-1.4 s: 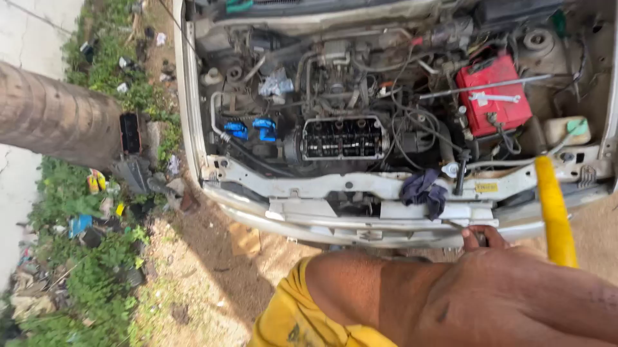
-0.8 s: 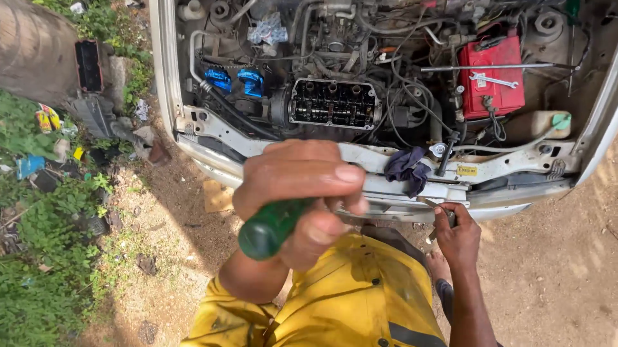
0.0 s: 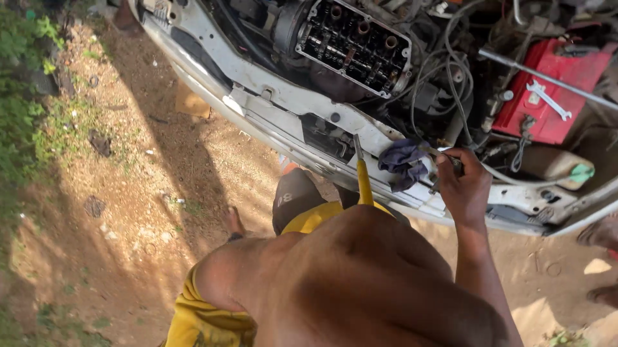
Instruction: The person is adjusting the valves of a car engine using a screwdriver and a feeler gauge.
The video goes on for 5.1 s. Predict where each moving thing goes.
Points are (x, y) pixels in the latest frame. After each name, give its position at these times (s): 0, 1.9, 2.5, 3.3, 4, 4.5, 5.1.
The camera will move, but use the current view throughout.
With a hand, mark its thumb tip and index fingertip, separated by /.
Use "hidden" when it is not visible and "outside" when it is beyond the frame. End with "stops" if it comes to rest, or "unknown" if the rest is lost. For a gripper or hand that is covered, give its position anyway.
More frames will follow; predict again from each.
screwdriver with green handle and yellow shaft: (364, 183) (311, 141) (321, 124) (340, 100) (331, 94) (340, 94) (350, 94)
metal feeler gauge: (444, 166) hidden hidden hidden hidden hidden (401, 61)
left hand: (290, 313)/(349, 239) (337, 142)/(349, 103) (334, 139)/(336, 100) (343, 114)/(345, 105) (342, 108)/(343, 84) unknown
right hand: (440, 156)/(444, 154) (392, 91)/(394, 94) (377, 90)/(381, 91) (374, 81)/(378, 75) (378, 76)/(379, 81) (388, 69)/(384, 66) (394, 66)/(389, 54)

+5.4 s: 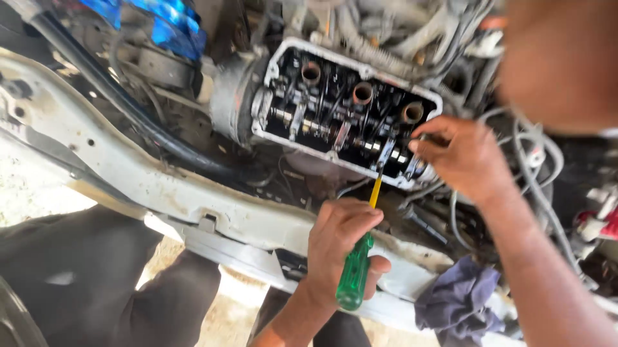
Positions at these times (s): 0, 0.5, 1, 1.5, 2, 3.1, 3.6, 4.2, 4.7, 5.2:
screwdriver with green handle and yellow shaft: (360, 249) (361, 261) (359, 260) (357, 260) (357, 261) (353, 261) (358, 260) (355, 255) stops
metal feeler gauge: (432, 140) (420, 149) (414, 150) (409, 151) (407, 148) (412, 152) (413, 147) (410, 146) (407, 146) hidden
left hand: (396, 267)/(377, 214) (395, 266)/(378, 220) (393, 262)/(376, 216) (391, 258)/(373, 215) (392, 258)/(373, 213) (386, 258)/(368, 214) (391, 258)/(372, 214) (389, 254)/(370, 211) stops
right hand: (415, 145)/(421, 134) (403, 157)/(403, 148) (397, 156)/(400, 150) (399, 169)/(397, 155) (401, 156)/(397, 149) (399, 169)/(396, 150) (404, 149)/(408, 144) (400, 154)/(404, 155) (407, 157)/(405, 154) (398, 150)/(394, 145)

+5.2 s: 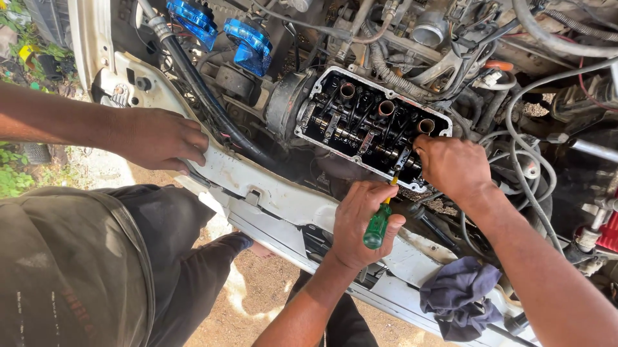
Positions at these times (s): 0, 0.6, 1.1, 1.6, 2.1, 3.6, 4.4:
screwdriver with green handle and yellow shaft: (380, 218) (380, 216) (379, 215) (384, 215) (377, 210) (318, 177) (323, 161)
metal feeler gauge: hidden hidden (427, 147) (425, 153) (420, 213) (388, 191) (396, 179)
left hand: (407, 215)/(394, 185) (408, 214)/(394, 184) (407, 214)/(395, 183) (413, 212)/(400, 183) (407, 210)/(404, 183) (323, 175)/(320, 162) (325, 166)/(318, 154)
right hand: (419, 150)/(416, 147) (429, 157)/(418, 145) (424, 152)/(427, 146) (425, 156)/(419, 151) (440, 192)/(430, 189) (411, 178)/(403, 177) (413, 169)/(409, 165)

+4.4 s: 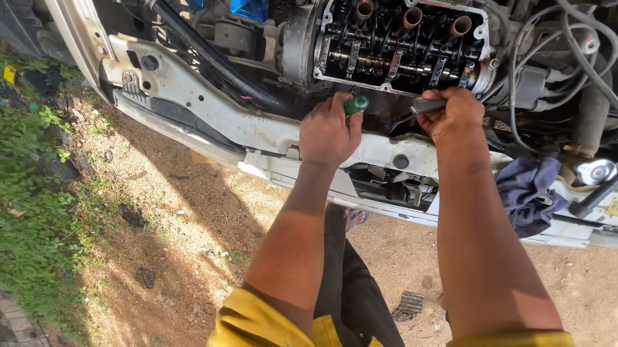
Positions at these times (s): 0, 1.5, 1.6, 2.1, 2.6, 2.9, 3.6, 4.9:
metal feeler gauge: (429, 105) (420, 106) (419, 108) (416, 109) (416, 107) (414, 109) (411, 104) (415, 105)

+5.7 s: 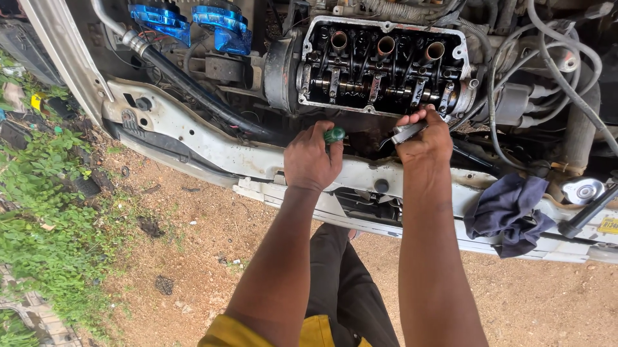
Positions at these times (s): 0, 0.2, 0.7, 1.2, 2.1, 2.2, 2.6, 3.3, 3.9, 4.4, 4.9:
metal feeler gauge: (408, 132) (439, 128) hidden hidden hidden hidden hidden hidden (445, 74) hidden hidden
right hand: (435, 108)/(429, 108) (460, 98)/(453, 94) (449, 82)/(445, 78) (442, 86)/(427, 79) (448, 97)/(450, 76) (448, 98)/(444, 72) (440, 74)/(438, 71) (443, 77)/(438, 74) (452, 84)/(426, 67) (439, 71)/(443, 67) (444, 74)/(436, 68)

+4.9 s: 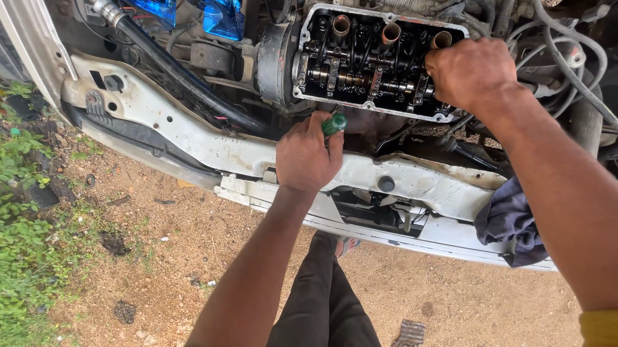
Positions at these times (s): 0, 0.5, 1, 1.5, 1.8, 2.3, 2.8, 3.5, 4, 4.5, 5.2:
right hand: (446, 78)/(437, 71) (444, 72)/(445, 71) (444, 80)/(448, 86) (450, 85)/(444, 70) (450, 73)/(434, 65) (463, 79)/(440, 63) (457, 77)/(447, 62) (441, 73)/(438, 69) (458, 81)/(429, 63) (449, 86)/(439, 63) (440, 87)/(448, 68)

